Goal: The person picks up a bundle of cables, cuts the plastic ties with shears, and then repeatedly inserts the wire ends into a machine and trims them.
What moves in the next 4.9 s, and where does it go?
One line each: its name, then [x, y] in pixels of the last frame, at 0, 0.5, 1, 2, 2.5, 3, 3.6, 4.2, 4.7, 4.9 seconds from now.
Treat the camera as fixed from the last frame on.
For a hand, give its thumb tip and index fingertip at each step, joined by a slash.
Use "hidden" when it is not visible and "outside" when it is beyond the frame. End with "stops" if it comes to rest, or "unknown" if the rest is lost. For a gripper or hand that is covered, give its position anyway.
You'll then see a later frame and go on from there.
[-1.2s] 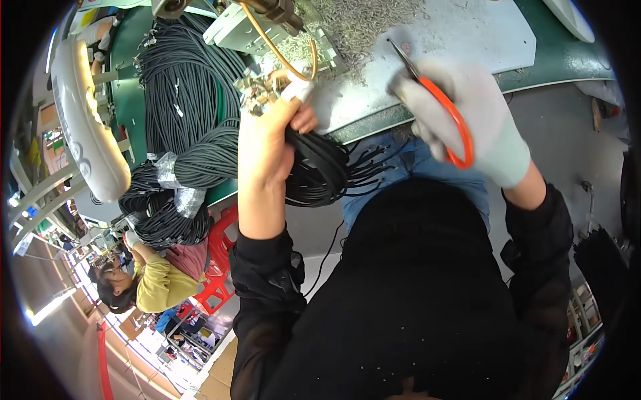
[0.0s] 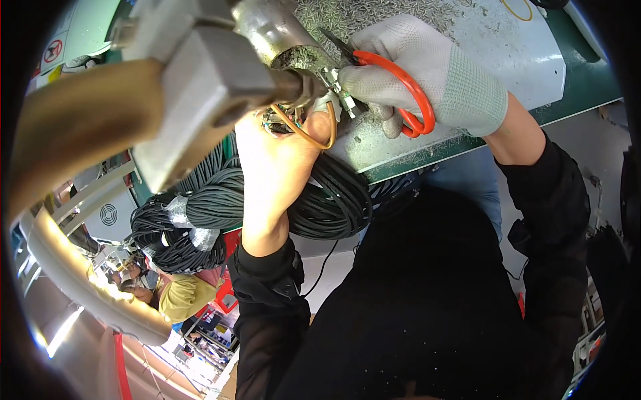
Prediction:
orange-handled shears: [389, 78] [487, 164] [472, 224] [447, 264] [464, 262] [460, 245] [419, 107] [392, 73] stops
bundle of black cables with metal connectors: [320, 180] [323, 210] [401, 227] [361, 249] [354, 254] [359, 222] [329, 192] [316, 185] [319, 192] [321, 193]
left hand: [320, 105]/[315, 104] [371, 199]/[359, 174] [416, 216]/[406, 182] [419, 232]/[398, 218] [411, 233]/[390, 221] [412, 212]/[396, 194] [316, 103]/[314, 91] [320, 100]/[305, 87] [321, 101]/[303, 99] [327, 105]/[317, 106]
right hand: [341, 81]/[369, 98] [452, 146]/[465, 132] [442, 230]/[453, 235] [438, 247]/[450, 237] [435, 260]/[447, 250] [438, 236]/[449, 222] [393, 88]/[412, 86] [338, 78]/[380, 95] [358, 94]/[358, 92] [354, 83]/[361, 91]

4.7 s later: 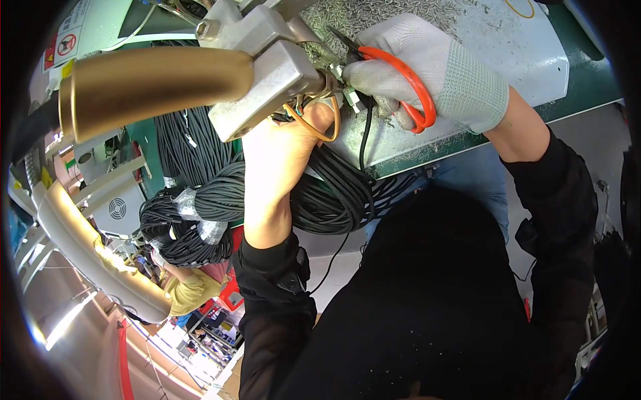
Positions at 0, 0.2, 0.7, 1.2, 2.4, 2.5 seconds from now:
orange-handled shears: [393, 72] [393, 72] [550, 166] [509, 190] [469, 230] [469, 231]
bundle of black cables with metal connectors: [325, 185] [327, 186] [339, 195] [341, 210] [381, 227] [383, 227]
left hand: [327, 96]/[311, 96] [333, 100]/[324, 102] [383, 196]/[375, 175] [359, 198]/[361, 171] [416, 237]/[424, 212] [416, 234]/[421, 207]
right hand: [363, 90]/[364, 89] [359, 80]/[367, 88] [523, 150]/[517, 150] [495, 168]/[507, 158] [445, 217]/[443, 225] [445, 223]/[444, 227]

